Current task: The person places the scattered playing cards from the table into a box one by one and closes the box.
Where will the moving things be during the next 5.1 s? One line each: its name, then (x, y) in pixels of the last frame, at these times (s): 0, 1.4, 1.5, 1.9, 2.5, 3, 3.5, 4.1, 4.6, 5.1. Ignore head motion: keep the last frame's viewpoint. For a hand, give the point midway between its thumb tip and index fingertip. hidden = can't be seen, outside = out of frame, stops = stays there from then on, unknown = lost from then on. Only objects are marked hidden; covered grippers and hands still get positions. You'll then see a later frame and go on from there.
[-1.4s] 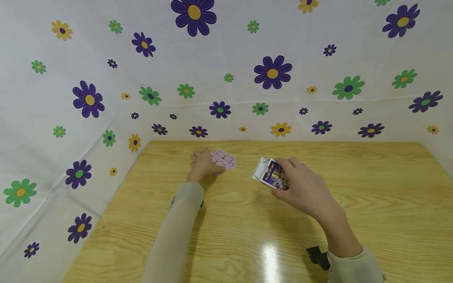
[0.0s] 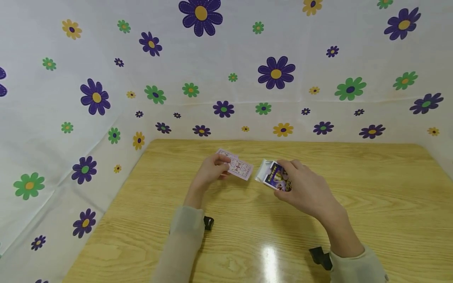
pink-backed playing card: (239, 168) (247, 160) (249, 161) (251, 162) (252, 163) (254, 164) (257, 166) (259, 167) stops
left hand: (223, 163) (230, 155) (231, 156) (233, 157) (235, 158) (237, 157) (238, 156) (241, 157) (245, 159) (248, 161)

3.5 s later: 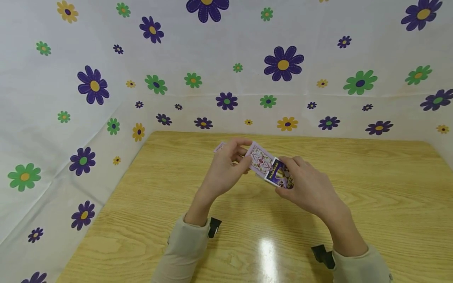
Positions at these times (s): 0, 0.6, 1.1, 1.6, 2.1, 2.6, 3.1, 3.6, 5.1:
left hand: (242, 151) (245, 152) (249, 154) (253, 156) (255, 157) (256, 158) (257, 159) (258, 160) (263, 165)

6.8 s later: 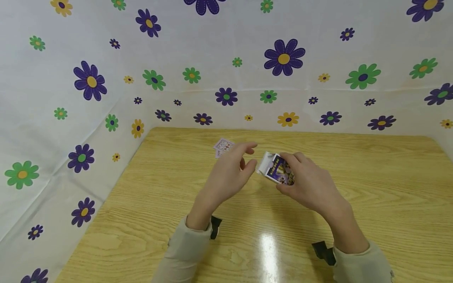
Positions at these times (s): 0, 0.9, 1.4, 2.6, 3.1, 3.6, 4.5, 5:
pink-backed playing card: (224, 145) (224, 145) (229, 147) (220, 147) (215, 144) (227, 137) (249, 148) (253, 156)
left hand: (248, 152) (212, 145) (214, 146) (204, 149) (200, 144) (210, 138) (229, 144) (236, 149)

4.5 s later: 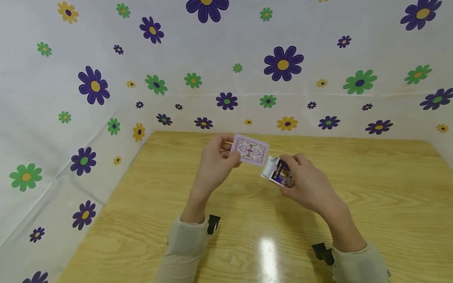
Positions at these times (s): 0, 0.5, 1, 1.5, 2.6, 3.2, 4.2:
pink-backed playing card: (250, 150) (256, 157) (258, 157) (260, 158) (267, 162) (269, 163) (271, 163)
left hand: (230, 147) (237, 152) (238, 151) (238, 150) (249, 151) (252, 152) (258, 156)

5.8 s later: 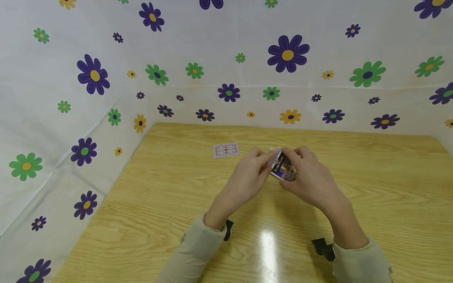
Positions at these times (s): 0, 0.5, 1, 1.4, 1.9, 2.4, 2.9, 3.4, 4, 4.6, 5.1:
pink-backed playing card: (226, 150) (226, 150) (226, 150) (226, 150) (226, 150) (226, 150) (229, 152) (220, 164) (223, 165) (220, 161) (222, 164)
left hand: (264, 158) (266, 159) (266, 160) (265, 161) (238, 145) (218, 144) (216, 147) (214, 155) stops

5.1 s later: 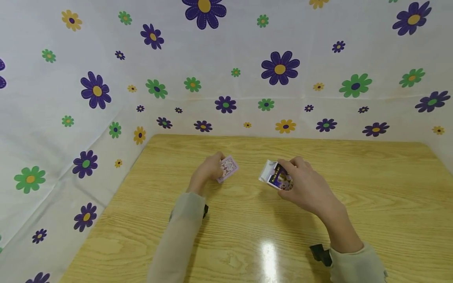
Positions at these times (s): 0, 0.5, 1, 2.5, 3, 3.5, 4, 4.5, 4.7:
pink-backed playing card: (226, 169) (229, 163) (233, 156) (251, 156) (258, 157) (262, 158) (267, 159) stops
left hand: (215, 165) (221, 156) (227, 144) (245, 147) (248, 148) (251, 151) (256, 155) (258, 158) (260, 159)

